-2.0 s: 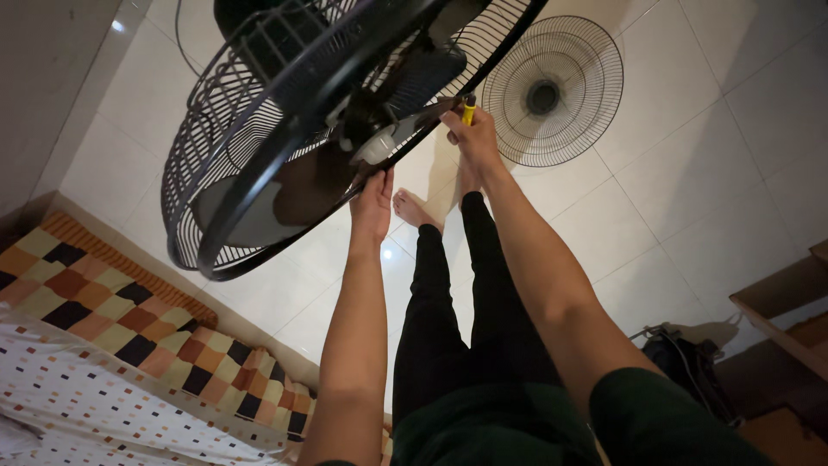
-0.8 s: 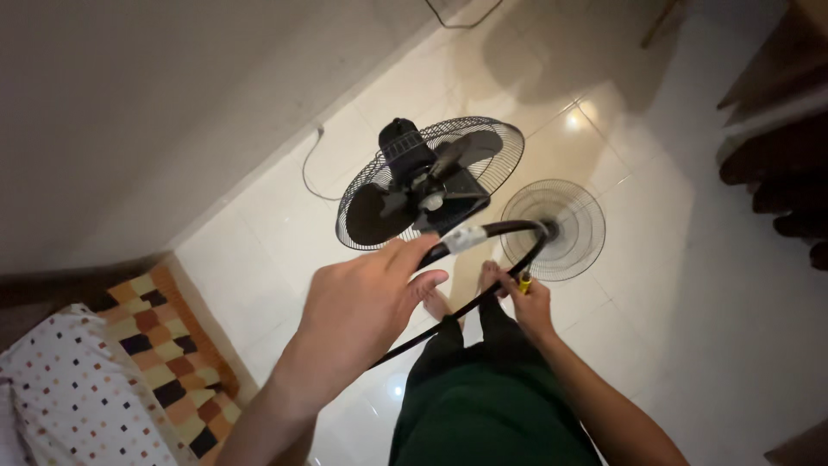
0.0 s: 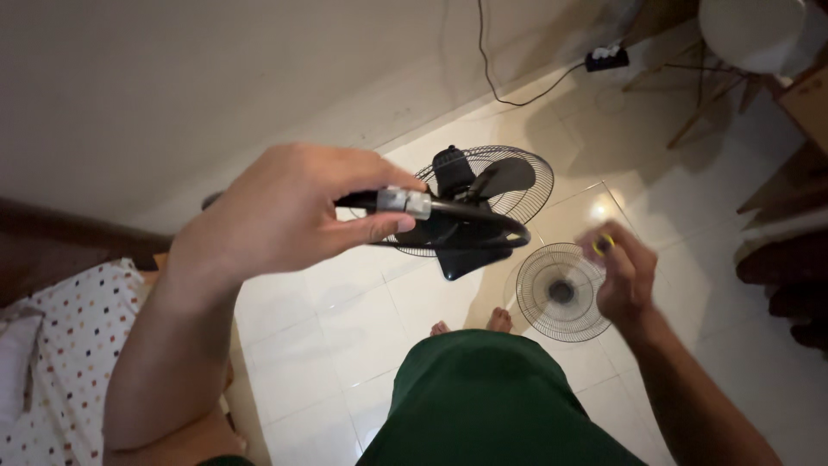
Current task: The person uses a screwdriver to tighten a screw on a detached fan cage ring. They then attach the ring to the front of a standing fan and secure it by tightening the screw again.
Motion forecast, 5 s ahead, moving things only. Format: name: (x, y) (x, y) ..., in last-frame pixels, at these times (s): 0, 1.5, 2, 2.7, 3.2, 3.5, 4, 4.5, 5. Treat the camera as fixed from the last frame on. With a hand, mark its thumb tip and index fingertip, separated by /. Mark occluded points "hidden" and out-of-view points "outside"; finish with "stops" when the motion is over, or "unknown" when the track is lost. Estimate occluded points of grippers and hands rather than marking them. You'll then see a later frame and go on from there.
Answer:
black fan cage ring: (375, 220) (73, 241) (127, 246) (136, 258) (164, 226) (289, 213) (311, 189) (295, 184) (289, 185)
yellow and black screwdriver: (603, 243) (413, 226) (410, 263) (420, 255) (444, 219) (488, 228) (511, 228) (510, 229) (499, 217)
left hand: (410, 228)/(416, 187) (303, 255)/(305, 204) (277, 273)/(295, 222) (287, 305)/(306, 250) (355, 253)/(360, 209) (427, 241)/(432, 215) (453, 234)/(457, 209) (450, 231)/(450, 209) (438, 227)/(439, 201)
right hand: (596, 255)/(580, 244) (413, 246)/(412, 213) (387, 271)/(412, 236) (445, 266)/(432, 239) (439, 236)/(442, 208) (478, 239)/(489, 221) (497, 233)/(514, 214) (495, 234)/(516, 213) (491, 228)/(500, 206)

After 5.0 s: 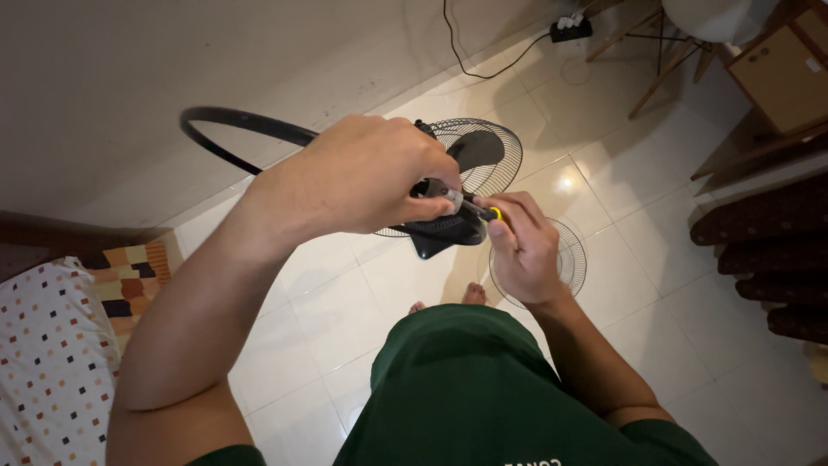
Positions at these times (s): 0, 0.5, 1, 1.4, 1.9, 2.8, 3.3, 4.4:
black fan cage ring: (334, 176) (328, 173) (330, 178) (328, 181) (333, 188) (407, 206) (443, 172) (447, 171)
yellow and black screwdriver: (489, 214) (488, 211) (491, 218) (492, 222) (488, 226) (505, 166) (526, 130) (531, 126)
left hand: (447, 211)/(447, 193) (436, 206)/(437, 189) (436, 207)/(437, 194) (438, 216)/(436, 199) (438, 220)/(440, 202) (420, 168)/(415, 149) (383, 169)/(378, 154) (374, 190)/(368, 172)
right hand: (483, 223)/(490, 204) (481, 221)/(489, 201) (477, 223)/(495, 208) (476, 228)/(498, 211) (470, 231)/(489, 215) (483, 165)/(489, 160) (511, 132)/(515, 127) (515, 131)/(516, 124)

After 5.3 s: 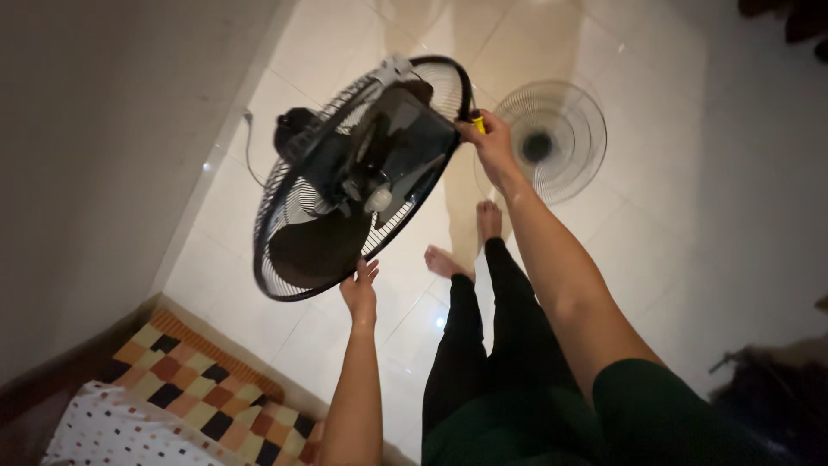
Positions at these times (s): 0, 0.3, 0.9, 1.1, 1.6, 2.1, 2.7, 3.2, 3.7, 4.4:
black fan cage ring: (362, 177) (362, 165) (374, 144) (372, 140) (371, 144) (383, 139) (380, 146) (393, 121) (370, 127) (372, 124)
yellow and black screwdriver: (477, 122) (469, 137) (476, 141) (480, 132) (505, 86) (491, 69) (469, 39) (469, 36) (469, 43) (464, 53)
left hand: (362, 261)/(359, 256) (383, 233)/(381, 230) (393, 210)/(393, 204) (393, 209)/(393, 203) (393, 210)/(394, 206) (393, 209)/(394, 205) (396, 211)/(394, 206) (333, 227)/(265, 212) (296, 167)/(277, 159) (281, 202)/(268, 183)
right hand: (459, 127)/(459, 122) (454, 138)/(453, 129) (460, 141)/(460, 131) (466, 130)/(465, 122) (488, 83)/(486, 81) (483, 42)/(481, 38) (445, 50)/(449, 44) (440, 38)/(451, 29) (437, 43)/(450, 31) (433, 48)/(440, 33)

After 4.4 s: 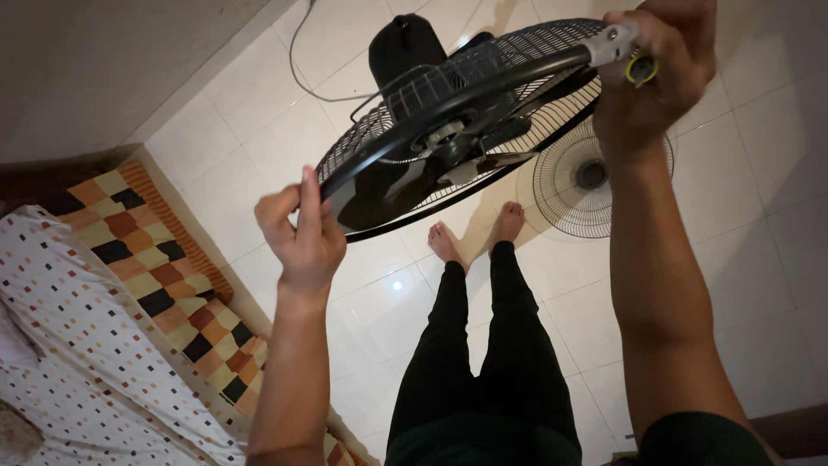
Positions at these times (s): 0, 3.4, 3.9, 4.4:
black fan cage ring: (472, 129) (453, 137) (445, 140) (442, 144)
yellow and black screwdriver: (642, 70) hidden hidden (634, 92)
left hand: (319, 189)/(311, 169) (436, 199)/(436, 190) (438, 194)/(440, 187) (476, 189)/(477, 178)

